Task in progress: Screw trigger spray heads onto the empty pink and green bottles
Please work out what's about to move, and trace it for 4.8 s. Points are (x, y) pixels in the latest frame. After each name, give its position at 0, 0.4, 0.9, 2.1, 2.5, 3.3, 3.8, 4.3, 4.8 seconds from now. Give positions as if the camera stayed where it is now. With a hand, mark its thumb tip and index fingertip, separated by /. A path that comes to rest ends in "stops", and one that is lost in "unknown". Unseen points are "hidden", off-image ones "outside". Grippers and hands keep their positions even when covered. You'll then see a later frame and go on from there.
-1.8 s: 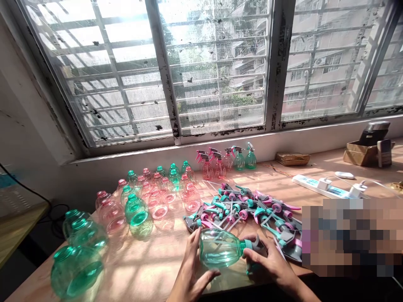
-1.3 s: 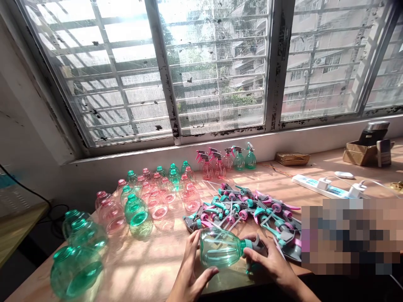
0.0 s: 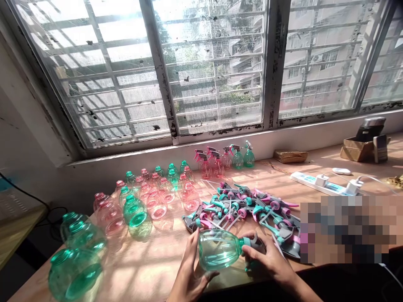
left hand: (214, 270)/(200, 230) (210, 265)/(197, 229) (217, 275)/(201, 229) (209, 263)/(201, 232) (207, 261)/(200, 231) (205, 258)/(199, 234) (205, 260)/(200, 233) (209, 264)/(200, 232) (212, 268)/(202, 232)

